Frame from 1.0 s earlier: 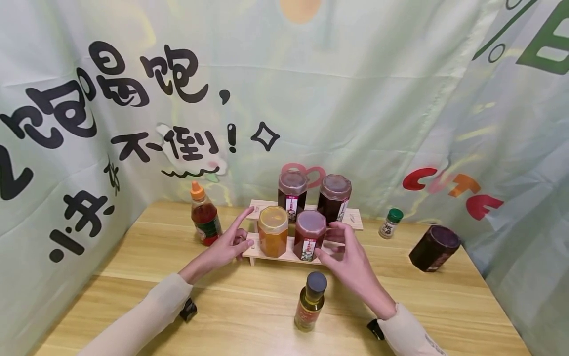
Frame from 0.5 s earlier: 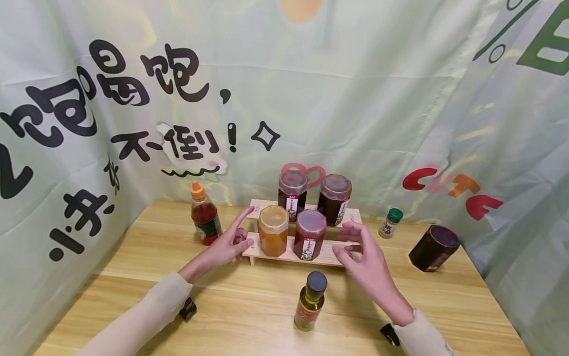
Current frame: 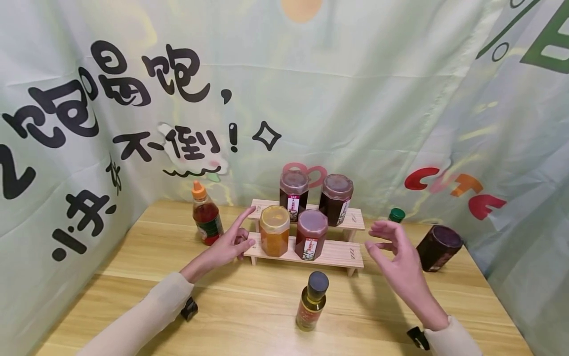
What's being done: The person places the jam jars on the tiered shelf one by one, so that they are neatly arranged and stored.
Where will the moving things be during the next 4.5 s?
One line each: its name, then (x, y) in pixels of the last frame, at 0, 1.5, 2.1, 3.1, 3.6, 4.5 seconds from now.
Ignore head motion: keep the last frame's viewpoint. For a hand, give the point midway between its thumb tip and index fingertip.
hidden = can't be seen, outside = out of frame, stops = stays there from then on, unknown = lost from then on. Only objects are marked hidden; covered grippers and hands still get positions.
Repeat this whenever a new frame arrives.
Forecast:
dark purple jam jar: (438, 248) (438, 248) (437, 249) (426, 254) (413, 255) (363, 248)
right hand: (376, 233) (454, 238) (448, 239) (441, 247) (425, 248) (373, 241)

